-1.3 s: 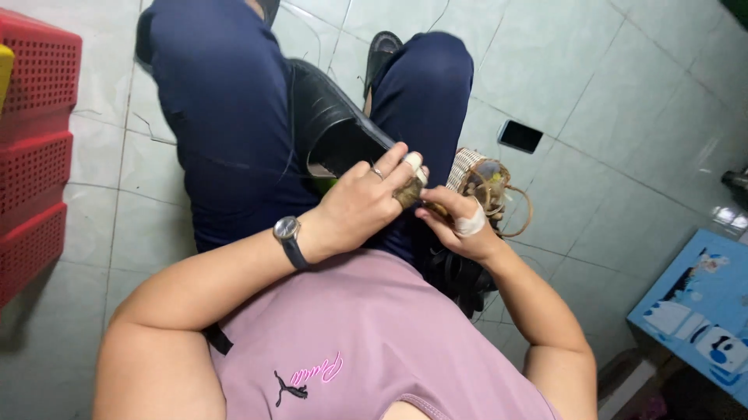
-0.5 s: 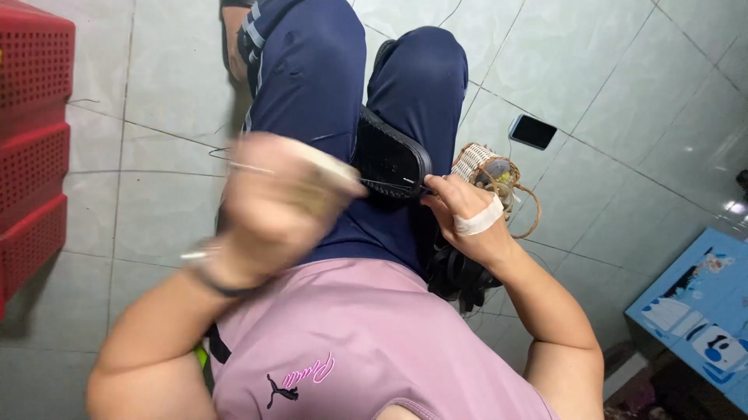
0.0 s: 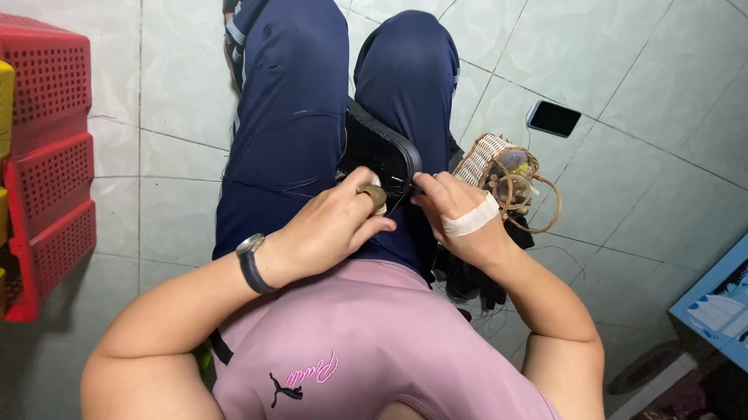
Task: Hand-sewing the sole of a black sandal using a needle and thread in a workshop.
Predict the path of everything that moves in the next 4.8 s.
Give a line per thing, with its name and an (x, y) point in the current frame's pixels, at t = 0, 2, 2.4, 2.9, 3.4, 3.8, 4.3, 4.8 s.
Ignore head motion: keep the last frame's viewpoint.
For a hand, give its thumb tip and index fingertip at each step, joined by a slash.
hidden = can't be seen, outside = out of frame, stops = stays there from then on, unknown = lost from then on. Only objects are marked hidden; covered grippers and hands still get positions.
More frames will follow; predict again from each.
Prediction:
black sandal: (379, 152) (365, 164) (368, 152) (366, 147) (365, 157) (366, 146) (359, 137) (358, 150)
wooden-handled sewing awl: (418, 190) hidden (423, 217) (423, 208) (424, 199) (438, 199) hidden hidden
black sewing thread: (292, 187) (306, 167) (186, 198) (180, 195) (284, 147) stops
left hand: (390, 223)/(369, 215) (248, 126)/(250, 102) (379, 229)/(385, 228) (391, 211)/(391, 191) (353, 197)/(358, 168) (386, 202)/(372, 178) (384, 201)/(363, 174) (373, 206)/(374, 179)
right hand: (420, 194)/(416, 177) (713, 193)/(689, 181) (415, 199)/(404, 189) (402, 196)/(393, 172) (430, 203)/(401, 187) (439, 211)/(404, 186) (410, 197)/(389, 174) (407, 201)/(392, 186)

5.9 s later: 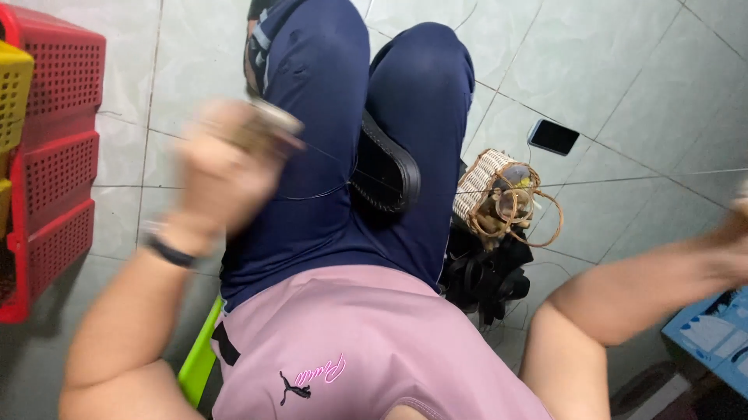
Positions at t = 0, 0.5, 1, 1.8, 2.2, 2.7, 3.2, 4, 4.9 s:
black sandal: (383, 166) (383, 166) (387, 168) (388, 150) (381, 148) (358, 161) (373, 177) (381, 187) (391, 207)
wooden-handled sewing awl: hidden hidden hidden (450, 188) (435, 207) (419, 227) (405, 245) (424, 258) (412, 271)
black sewing thread: (321, 187) (196, 185) (182, 186) (287, 168) (287, 168) (279, 207) (295, 197) (296, 198) (304, 208)
left hand: (282, 138)/(286, 135) (380, 202)/(374, 208) (390, 162)/(400, 138) (402, 207)/(394, 173) (403, 215)/(394, 179) (385, 246)/(375, 241) (380, 234)/(383, 220) (372, 254)/(363, 250) (381, 287)/(387, 259)
right hand: outside (435, 195)/(426, 177) (414, 193)/(411, 160) (454, 191)/(421, 179) (424, 205)/(410, 189) (404, 248)/(403, 233) (399, 246)/(400, 229) (408, 262)/(402, 255) (384, 276)/(388, 267)

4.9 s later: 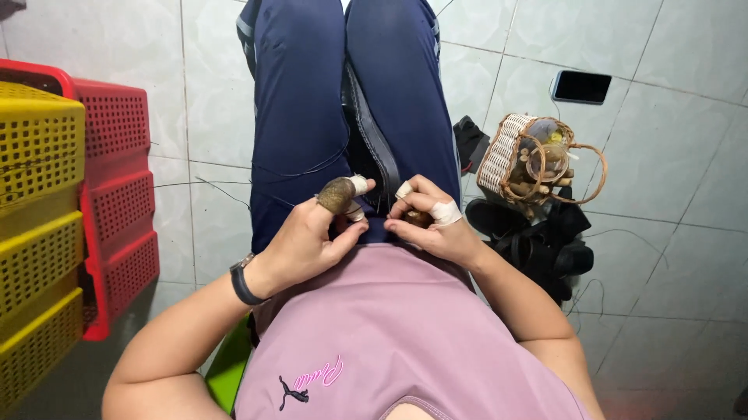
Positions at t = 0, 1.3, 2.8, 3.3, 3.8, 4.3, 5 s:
wooden-handled sewing awl: (414, 217) (708, 197) (431, 183) (427, 180) (436, 185) (402, 187) (438, 185)
black sewing thread: (298, 171) (303, 169) (287, 153) (287, 156) (287, 156) (286, 158) (299, 188)
left hand: (372, 223)/(373, 194) (202, 123)/(200, 103) (337, 185)/(341, 155) (380, 191)/(371, 168) (386, 193)/(375, 167) (382, 194)/(361, 179) (397, 194)/(386, 189)
right hand: (386, 225)/(389, 217) (695, 152)/(680, 148) (425, 189)/(395, 176) (427, 191)/(396, 176) (436, 194)/(399, 176) (411, 195)/(398, 177) (473, 211)/(430, 176)

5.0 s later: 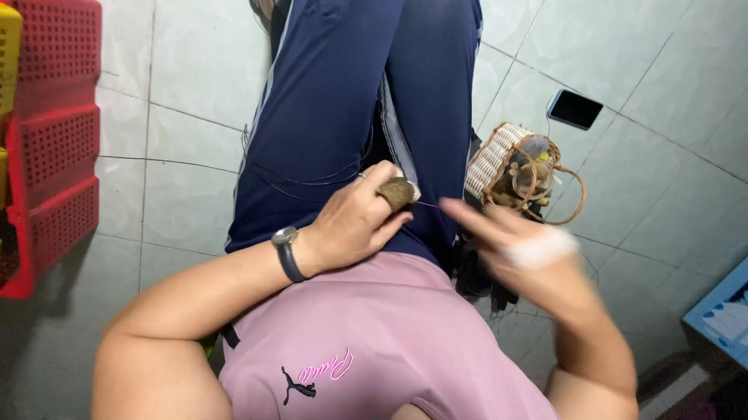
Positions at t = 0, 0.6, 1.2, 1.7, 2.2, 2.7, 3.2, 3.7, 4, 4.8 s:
black sandal: (390, 138) (393, 146) (393, 146) (390, 144) (392, 149) (395, 131) (386, 119) (386, 120) (387, 125) (392, 132)
wooden-handled sewing awl: (456, 212) (455, 215) (453, 218) (427, 198) (462, 187) (456, 189) (434, 200) (416, 210) (427, 217) (435, 228)
black sewing thread: (298, 181) (295, 179) (271, 170) (432, 147) (355, 151) (290, 154) (290, 154) (290, 154) (301, 173) (302, 183)
left hand: (411, 213)/(399, 204) (394, 241)/(395, 180) (375, 196)/(376, 183) (400, 79)/(395, 100) unknown
right hand: (486, 245)/(452, 203) (391, 224)/(385, 212) (426, 220)/(429, 181) (413, 186)/(400, 168) (455, 198)/(442, 168) (451, 198)/(421, 180) (422, 215)/(403, 195) (416, 219)/(412, 203) (418, 223)/(415, 202) (451, 242)/(426, 214)

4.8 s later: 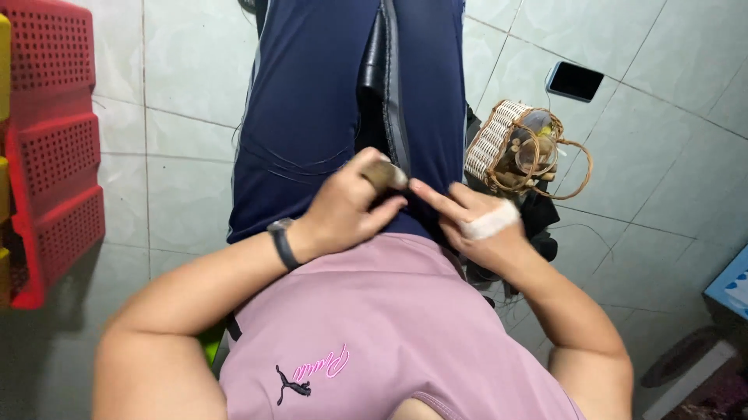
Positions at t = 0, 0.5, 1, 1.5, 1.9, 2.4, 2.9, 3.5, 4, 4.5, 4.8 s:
wooden-handled sewing awl: (435, 196) (440, 203) (424, 213) (671, 198) (436, 206) (419, 184) (450, 178) (450, 178) hidden hidden hidden
black sewing thread: (298, 166) (292, 170) (288, 177) (298, 151) (209, 164) (440, 114) (309, 155) (284, 145) (290, 157) (288, 170) (290, 173)
left hand: (397, 191)/(393, 184) (378, 211)/(367, 197) (383, 228)/(387, 181) (170, 80)/(140, 54) (376, 189)/(357, 190) (373, 62)/(378, 72) (194, 75)/(182, 38) (398, 181)/(387, 150) (390, 188)/(375, 188) (393, 221)/(395, 212) (382, 192)/(380, 178)
right hand: (453, 211)/(425, 182) (407, 212)/(410, 203) (402, 217)/(391, 214) (729, 176)/(733, 189) (423, 187)/(415, 172) (416, 167)/(388, 152) (439, 189)/(414, 166) (444, 182)/(410, 166) (420, 186)/(409, 169) (413, 194)/(402, 179) (409, 192)/(398, 176)

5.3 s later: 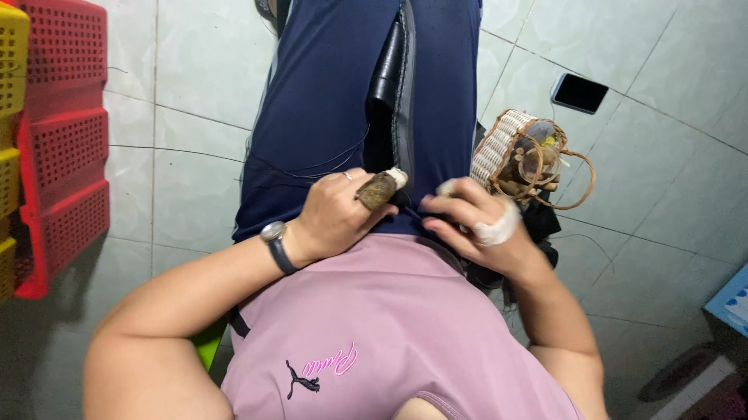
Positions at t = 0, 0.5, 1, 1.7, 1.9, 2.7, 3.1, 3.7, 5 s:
wooden-handled sewing awl: hidden (430, 214) (438, 211) (455, 209) (657, 226) (422, 191) (457, 196) (452, 180) hidden
black sewing thread: (304, 169) (307, 170) (314, 167) (259, 158) (313, 157) (194, 147) (323, 172) (305, 143) (304, 165)
left hand: (400, 206)/(384, 192) (399, 227)/(394, 213) (387, 223)/(391, 193) (366, 192)/(357, 180) (209, 109)/(207, 93) (369, 65)/(373, 89) (280, 128)/(250, 134) (396, 195)/(391, 159) (395, 231)/(396, 218)
right hand: (436, 222)/(425, 198) (400, 217)/(391, 212) (406, 226)/(411, 218) (447, 231)/(449, 226) (715, 206)/(715, 202) (418, 171)/(390, 159) (442, 211)/(426, 194) (445, 183)/(412, 170) (417, 201)/(404, 184)

